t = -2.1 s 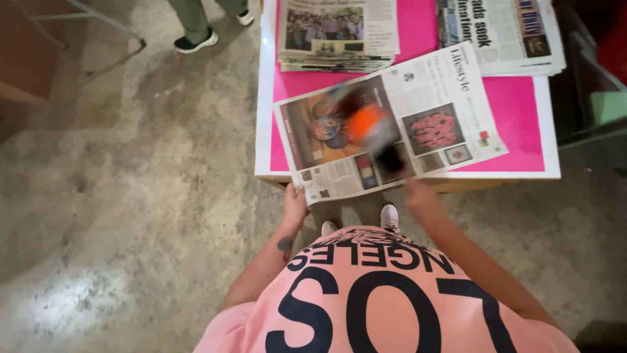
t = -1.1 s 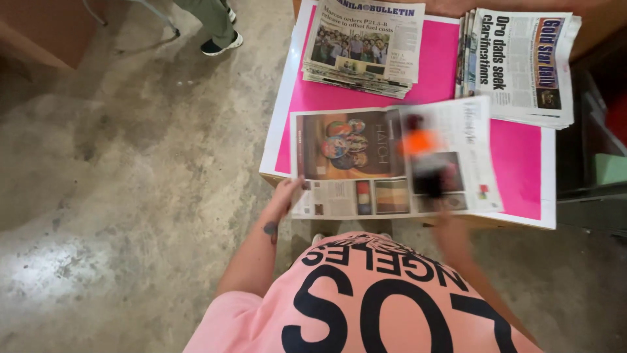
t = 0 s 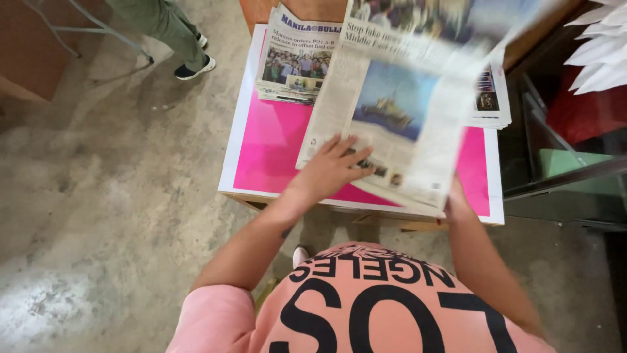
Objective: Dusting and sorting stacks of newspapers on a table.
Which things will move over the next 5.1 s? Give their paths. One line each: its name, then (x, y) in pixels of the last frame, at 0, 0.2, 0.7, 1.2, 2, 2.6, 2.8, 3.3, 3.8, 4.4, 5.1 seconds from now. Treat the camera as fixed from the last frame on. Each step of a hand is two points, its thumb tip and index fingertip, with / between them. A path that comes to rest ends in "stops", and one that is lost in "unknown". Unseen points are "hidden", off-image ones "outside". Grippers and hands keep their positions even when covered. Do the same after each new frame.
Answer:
multicolored feather duster: (437, 206) (440, 225) (500, 137) (471, 174) (456, 115) (515, 149) (519, 156) (316, 177) (348, 169) (389, 93) (429, 171)
Manila Bulletin newspaper with ship photo: (407, 83) (401, 131) (395, 127) (398, 132) (400, 136) (391, 135) (363, 131) (375, 139) (365, 136) (362, 136) (366, 145)
left hand: (356, 170)/(373, 170) (357, 185)/(367, 184) (361, 224)/(380, 200) (397, 224)/(401, 208) (424, 171)/(417, 169) (289, 157)/(287, 154) (259, 179)/(258, 177) (266, 181)/(264, 186) (251, 180)/(254, 187) (300, 189)/(295, 168) (300, 196)/(297, 172)
right hand: (432, 172)/(432, 160) (432, 178)/(433, 171) (464, 190)/(465, 191) (432, 218)/(435, 228) (433, 173)/(416, 180) (478, 198)/(476, 207) (487, 203)/(487, 212) (381, 207)/(367, 199) (404, 202)/(394, 190) (386, 146)/(388, 124) (424, 239)/(427, 219)

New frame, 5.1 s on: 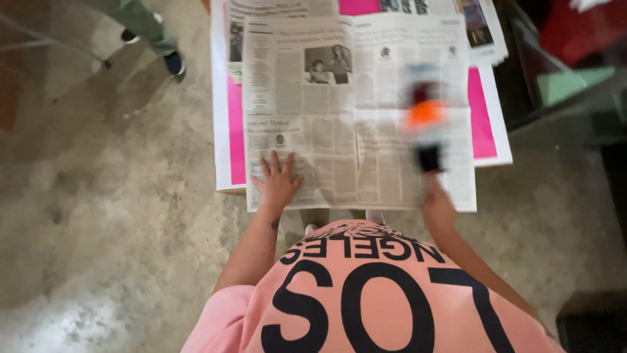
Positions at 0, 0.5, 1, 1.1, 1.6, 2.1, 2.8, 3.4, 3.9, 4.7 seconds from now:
multicolored feather duster: (426, 127) (429, 179) (518, 150) (499, 131) (513, 87) (542, 93) (377, 135) (400, 75) (402, 118) (417, 171)
Manila Bulletin newspaper with ship photo: (357, 113) (366, 108) (358, 109) (354, 112) (358, 113) (363, 112) (375, 110) (367, 118) (362, 119) (368, 111)
left hand: (298, 179)/(290, 156) (308, 172)/(299, 150) (433, 199)/(436, 178) (453, 195)/(449, 172) (398, 133)/(398, 125) (264, 186)/(264, 185) (291, 193)/(287, 190) (282, 185)/(270, 180) (264, 185)/(248, 172) (375, 170)/(382, 149)
right hand: (433, 199)/(432, 178) (447, 241)/(454, 231) (463, 187)/(473, 191) (457, 186)/(464, 188) (467, 152)/(473, 156) (484, 152)/(498, 155) (409, 206)/(404, 192) (404, 138)/(408, 117) (430, 189)/(427, 168) (468, 234)/(464, 218)

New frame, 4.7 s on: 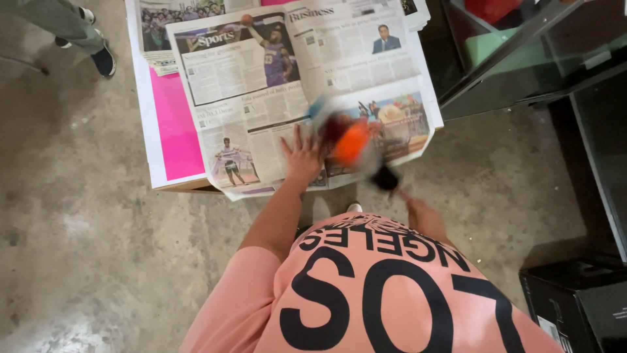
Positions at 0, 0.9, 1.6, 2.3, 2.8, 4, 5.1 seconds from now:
multicolored feather duster: (361, 152) (465, 107) (452, 78) (447, 37) (426, 39) (474, 70) (342, 79)
Manila Bulletin newspaper with ship photo: (307, 96) (302, 92) (310, 99) (313, 97) (311, 97) (321, 89) (340, 92)
left hand: (321, 155)/(325, 133) (377, 161)/(389, 144) (408, 176)/(400, 142) (379, 128)/(377, 126) (374, 125)/(374, 133) (241, 150)/(237, 145) (250, 185)/(243, 181)
right hand: (411, 208)/(406, 193) (456, 170)/(455, 169) (406, 147)/(425, 139) (415, 120)/(425, 119) (411, 127)/(415, 120) (450, 139)/(449, 141) (368, 150)/(359, 126)

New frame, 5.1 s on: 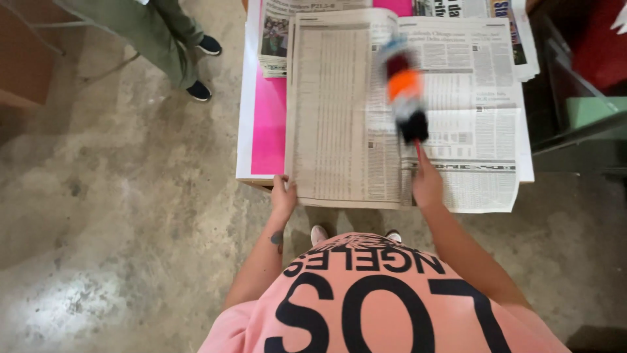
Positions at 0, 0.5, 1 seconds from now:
multicolored feather duster: (407, 98) (480, 84) (406, 201)
left hand: (294, 183)/(288, 178) (294, 190)/(297, 171) (347, 180)/(355, 171)
right hand: (418, 172)/(414, 147) (462, 154)/(469, 130) (452, 266)/(447, 251)

